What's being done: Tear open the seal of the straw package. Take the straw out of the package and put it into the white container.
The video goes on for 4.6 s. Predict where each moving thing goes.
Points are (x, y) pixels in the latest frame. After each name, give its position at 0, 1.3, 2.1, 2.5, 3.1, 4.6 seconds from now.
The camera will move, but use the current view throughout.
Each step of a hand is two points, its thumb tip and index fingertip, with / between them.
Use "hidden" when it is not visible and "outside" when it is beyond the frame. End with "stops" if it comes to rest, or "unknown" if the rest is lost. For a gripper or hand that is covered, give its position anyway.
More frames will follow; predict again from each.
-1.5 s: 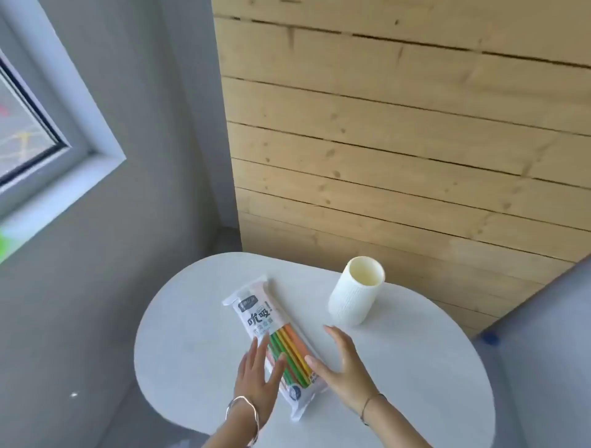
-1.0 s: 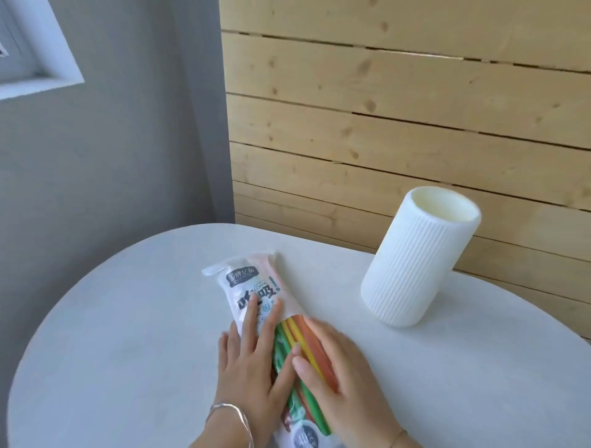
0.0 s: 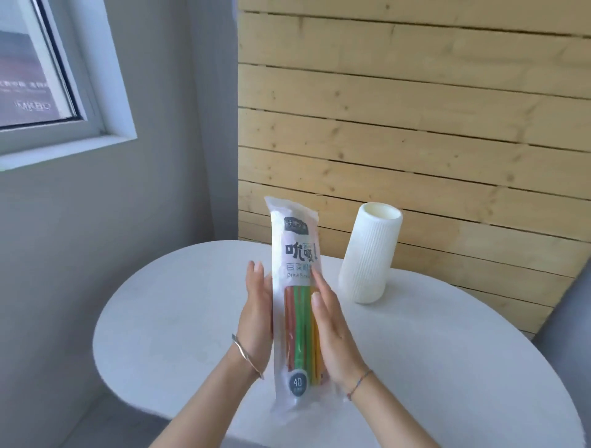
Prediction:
plastic straw package: (297, 305) (458, 394) (439, 351) (436, 354) (433, 363) (236, 221)
left hand: (275, 260)/(282, 261) (462, 247)/(431, 286) (448, 246)/(427, 280) (446, 240)/(434, 274) (430, 240)/(417, 276) (292, 201)/(316, 211)
right hand: (311, 292)/(309, 265) (452, 295)/(494, 325) (466, 263)/(425, 264) (452, 267)/(428, 288) (436, 266)/(423, 283) (353, 206)/(356, 193)

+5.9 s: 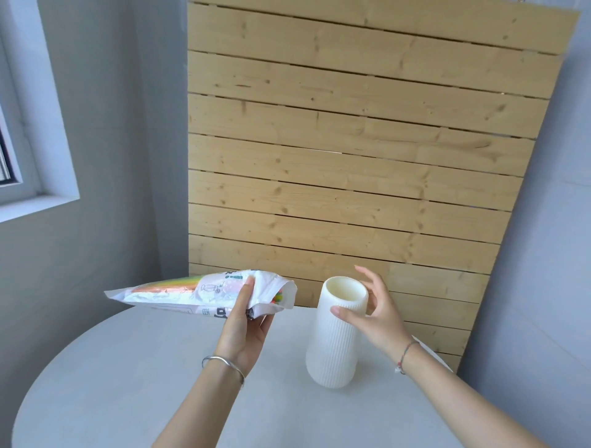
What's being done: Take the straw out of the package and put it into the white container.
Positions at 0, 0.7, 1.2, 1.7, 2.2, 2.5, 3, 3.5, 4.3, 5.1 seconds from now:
plastic straw package: (211, 295) (196, 280) (145, 264) (158, 266) (176, 225) (173, 215) (152, 285) (199, 316) (225, 304) (225, 310)
white ribbed container: (336, 333) (364, 385) stops
bunch of orange, green and yellow straws: hidden hidden hidden hidden hidden hidden hidden (333, 287) (531, 230) (422, 277)
left hand: (256, 278)/(265, 276) (263, 268)/(266, 262) (259, 273)/(256, 265) (237, 258)/(264, 260) (274, 280)/(260, 262) (274, 281)/(257, 265) (213, 265)/(235, 266) (244, 277)/(265, 278) (267, 272)/(280, 274) (271, 281)/(284, 282)
right hand: (330, 309)/(352, 265) (344, 294)/(377, 259) (275, 277)/(296, 262) (277, 300)/(306, 266) (294, 294)/(266, 281) (306, 289)/(287, 277) (295, 279)/(288, 293) (354, 243)/(352, 258) (465, 194)/(442, 222) (380, 264)/(380, 293)

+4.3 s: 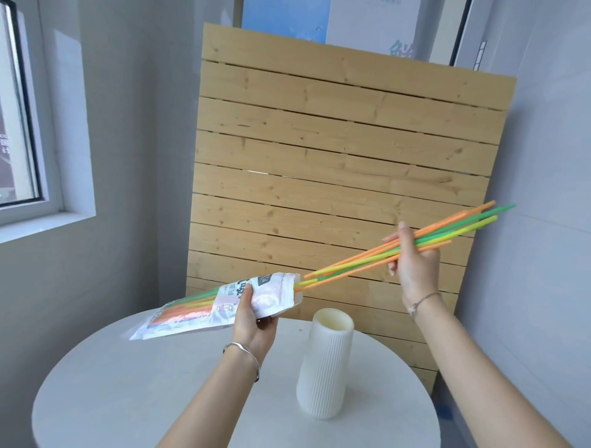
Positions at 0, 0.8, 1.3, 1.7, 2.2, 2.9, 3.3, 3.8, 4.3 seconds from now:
plastic straw package: (220, 306) (220, 310) (222, 307) (221, 281) (220, 217) (203, 294) (219, 305) (218, 303) (213, 301)
bunch of orange, green and yellow straws: (406, 246) (366, 281) (350, 309) (344, 316) stops
bunch of pink, green, orange and yellow straws: hidden hidden hidden hidden hidden (322, 276) (321, 264) (321, 262) (334, 259)
left hand: (255, 280)/(266, 283) (258, 288)/(269, 289) (258, 287)/(269, 286) (271, 266)/(284, 264) (291, 254)/(285, 237) (238, 265)/(254, 263) (253, 273)/(267, 273) (254, 268)/(269, 267) (255, 270)/(265, 268)
right hand: (402, 223)/(385, 242) (346, 276)/(345, 299) (339, 291)/(348, 296) (348, 258)/(335, 268) (334, 266)/(314, 263) (360, 252)/(360, 263) (329, 243)/(313, 242) (340, 239)/(319, 231) (337, 240)/(320, 250)

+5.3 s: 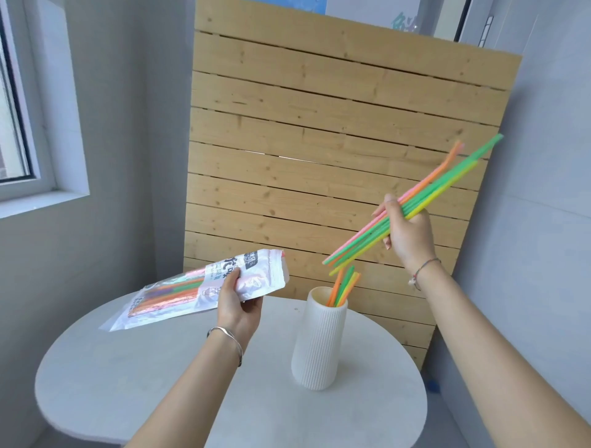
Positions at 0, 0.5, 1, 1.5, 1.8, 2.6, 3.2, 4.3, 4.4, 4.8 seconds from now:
plastic straw package: (201, 289) (211, 283) (210, 280) (213, 280) (211, 252) (207, 253) (215, 281) (203, 289) (202, 290) (206, 291)
bunch of pink, green, orange and yellow straws: (411, 205) (354, 261) (371, 242) (339, 285) stops
bunch of pink, blue and green straws: hidden hidden hidden hidden hidden (313, 266) (314, 226) (392, 218) (402, 215) (423, 206)
left hand: (246, 265)/(248, 265) (256, 262)/(260, 261) (256, 259)/(259, 257) (258, 261)/(262, 259) (268, 249)/(273, 244) (246, 241)/(260, 242) (245, 258)/(258, 260) (243, 263)/(243, 266) (241, 268)/(240, 272) (249, 272)/(247, 277)
right hand: (387, 196)/(375, 220) (340, 249)/(332, 267) (366, 219)/(353, 232) (334, 258)/(344, 242) (325, 231)/(320, 231) (306, 256)/(303, 262) (339, 224)/(341, 229) (397, 210)/(378, 225) (404, 207)/(382, 222) (419, 193)/(396, 212)

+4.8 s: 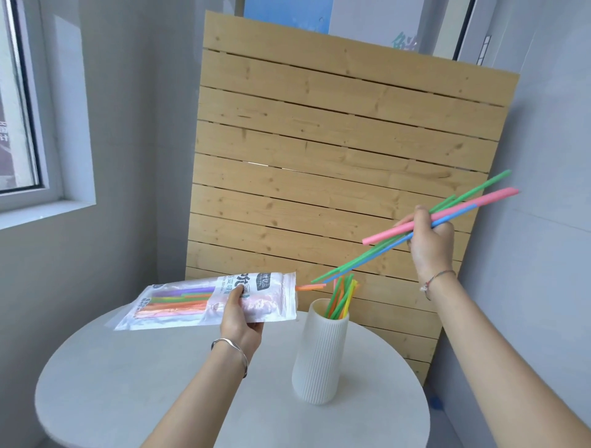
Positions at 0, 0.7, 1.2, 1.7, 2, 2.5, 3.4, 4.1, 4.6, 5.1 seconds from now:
plastic straw package: (209, 301) (211, 301) (211, 300) (189, 246) (172, 264) (199, 301) (198, 270) (186, 256) (203, 292) (202, 299)
bunch of pink, blue and green straws: (420, 225) (352, 279) (338, 298) (338, 298) (338, 298) (338, 298) hidden hidden hidden hidden
pair of pink and orange straws: hidden hidden hidden (309, 278) (309, 259) (399, 245) (326, 306) hidden hidden hidden
bunch of purple, green and red straws: hidden hidden hidden hidden hidden hidden hidden (291, 284) (311, 262) (383, 244)
left hand: (252, 283)/(249, 288) (250, 284)/(250, 287) (251, 282)/(250, 285) (247, 244)/(242, 245) (223, 247)/(222, 250) (240, 279)/(240, 284) (245, 259)/(245, 262) (232, 250)/(235, 250) (241, 271)/(246, 272) (241, 277)/(243, 280)
right hand: (419, 207)/(397, 225) (333, 267)/(340, 273) (333, 261)/(327, 255) (312, 258)/(304, 273) (355, 246)/(353, 255) (412, 223)/(388, 243) (328, 243)/(319, 241) (288, 269)/(284, 275) (322, 249)/(324, 251) (389, 226)/(376, 240)

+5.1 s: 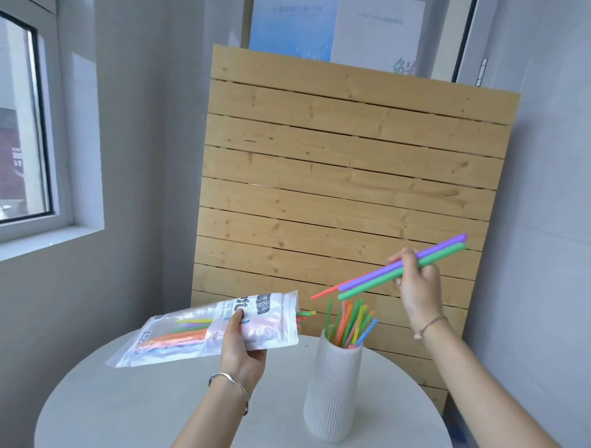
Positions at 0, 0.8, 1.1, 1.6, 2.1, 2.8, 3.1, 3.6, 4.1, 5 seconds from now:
plastic straw package: (211, 329) (215, 328) (217, 329) (198, 259) (192, 291) (222, 319) (247, 324) (224, 330) (213, 331) (196, 294)
bunch of purple, green and red straws: (397, 269) (342, 328) hidden hidden hidden hidden hidden hidden hidden hidden
bunch of purple, yellow, red and green straws: hidden hidden hidden hidden (310, 304) (371, 292) (397, 290) (444, 250) (353, 317) (355, 323)
left hand: (250, 305)/(252, 308) (258, 306)/(259, 310) (258, 307)/(260, 311) (261, 269)/(251, 267) (242, 278)/(247, 278) (265, 303)/(265, 304) (289, 309)/(293, 308) (264, 313)/(263, 317) (254, 313)/(255, 319) (248, 286)/(247, 288)
right hand: (402, 250)/(389, 266) (342, 285)/(345, 265) (333, 301)/(327, 287) (312, 299)/(290, 301) (304, 293)/(300, 301) (366, 273)/(343, 290) (355, 276)/(342, 297) (417, 240)/(400, 264) (344, 275)/(349, 300) (325, 304)/(307, 308)

